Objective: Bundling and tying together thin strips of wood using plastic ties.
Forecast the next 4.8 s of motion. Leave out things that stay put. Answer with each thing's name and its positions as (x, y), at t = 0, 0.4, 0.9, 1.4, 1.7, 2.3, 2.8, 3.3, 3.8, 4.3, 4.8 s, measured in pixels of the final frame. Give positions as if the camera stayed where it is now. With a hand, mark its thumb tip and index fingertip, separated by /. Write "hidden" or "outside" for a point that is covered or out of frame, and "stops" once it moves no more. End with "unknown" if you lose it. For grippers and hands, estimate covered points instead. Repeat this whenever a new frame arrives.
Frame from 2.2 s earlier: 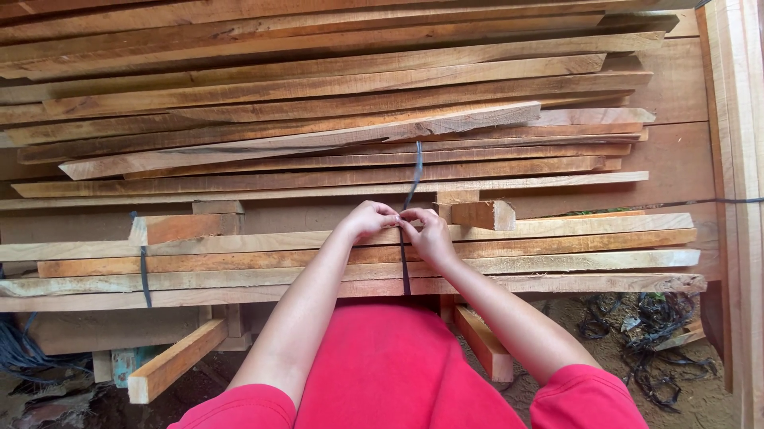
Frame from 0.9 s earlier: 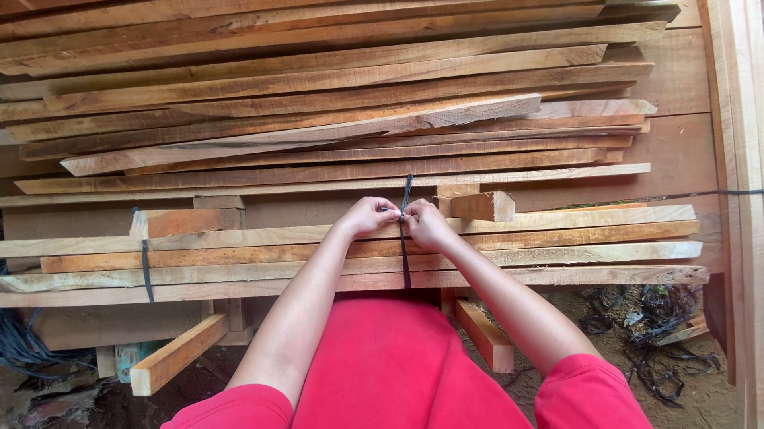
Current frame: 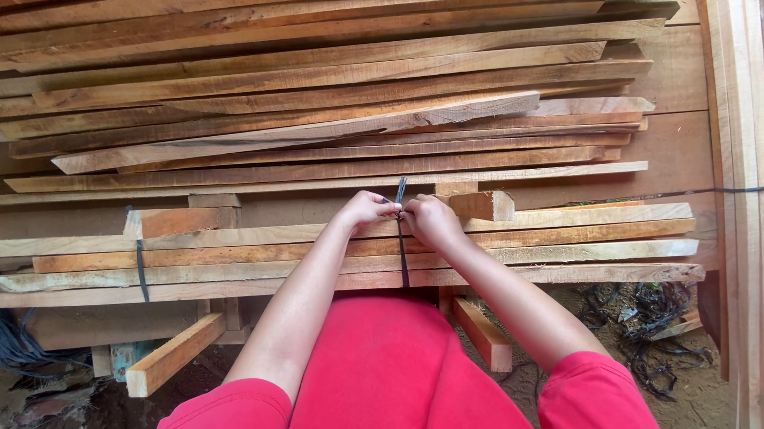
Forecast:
bundle of thin wood strips: (352, 255) (352, 255) (352, 255) (352, 255) (352, 255) (352, 255) (352, 255) (333, 253) (328, 256) (324, 255) (322, 254)
left hand: (397, 210)/(395, 212) (400, 198)/(395, 200) (406, 195)/(400, 195) (413, 208)/(407, 206) (406, 204)/(404, 203) (405, 203)/(404, 201) (300, 216)/(291, 203) (302, 228)/(289, 221) (304, 230)/(291, 223) (332, 293)/(322, 244) (323, 292)/(324, 241)
right hand: (407, 217)/(410, 215) (404, 226)/(412, 229) (409, 226)/(411, 228) (402, 228)/(404, 225) (406, 225)/(408, 233) (400, 234)/(411, 243) (402, 199)/(409, 204) (329, 239)/(365, 232) (327, 242)/(358, 230) (333, 255)/(342, 218) (345, 297)/(328, 239)

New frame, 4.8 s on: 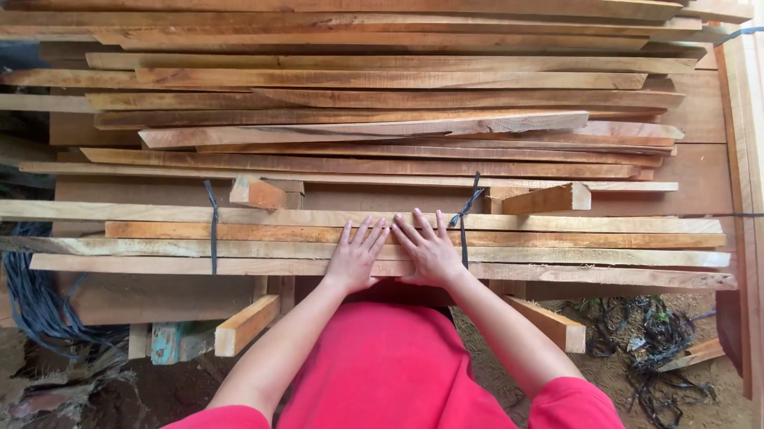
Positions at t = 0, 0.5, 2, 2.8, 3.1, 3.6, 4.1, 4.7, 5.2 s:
bundle of thin wood strips: (376, 244) (375, 245) (374, 245) (378, 254) (375, 257) (374, 249) (365, 254) (363, 252) (380, 242)
left hand: (377, 281)/(387, 229) (383, 280)/(390, 233) (385, 279)/(392, 233) (367, 268)/(359, 228) (358, 274)/(352, 295) (340, 244)/(339, 271) (332, 235)/(340, 274) (295, 263)/(346, 265) (304, 247)/(346, 240)
right hand: (404, 284)/(394, 226) (400, 280)/(394, 238) (377, 205)/(407, 219) (387, 238)/(409, 234) (380, 250)/(400, 225) (377, 235)/(399, 226) (376, 240)/(389, 235) (381, 254)/(402, 228) (388, 264)/(397, 222)

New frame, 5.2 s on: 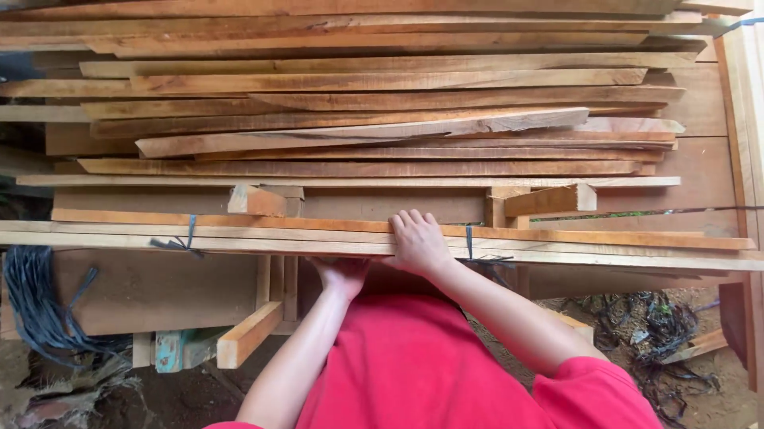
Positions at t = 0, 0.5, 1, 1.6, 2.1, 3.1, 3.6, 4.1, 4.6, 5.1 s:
bundle of thin wood strips: (376, 241) (370, 241) (374, 236) (374, 240) (379, 241) (375, 228) (377, 233) (375, 226) stops
left hand: (299, 247)/(342, 239) (359, 271)/(349, 210) (347, 251)/(346, 215) (339, 257)/(349, 218) (315, 256)/(356, 269) (275, 236)/(319, 217) (330, 208)/(334, 224) (340, 210)/(335, 234) stops
right hand: (385, 263)/(393, 221) (397, 264)/(396, 212) (407, 257)/(413, 215) (407, 261)/(412, 219) (401, 266)/(400, 214) (399, 251)/(406, 203) (406, 255)/(418, 211) (394, 249)/(401, 198) (388, 246)/(395, 204) (386, 247)/(394, 202)

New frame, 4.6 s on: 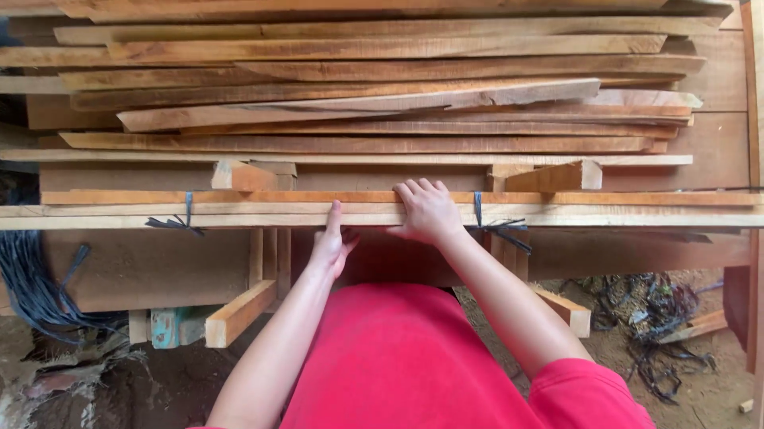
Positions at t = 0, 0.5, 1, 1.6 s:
left hand: (340, 193)/(335, 218) (341, 196)/(331, 218) (338, 195)/(326, 220) (292, 230)/(316, 233)

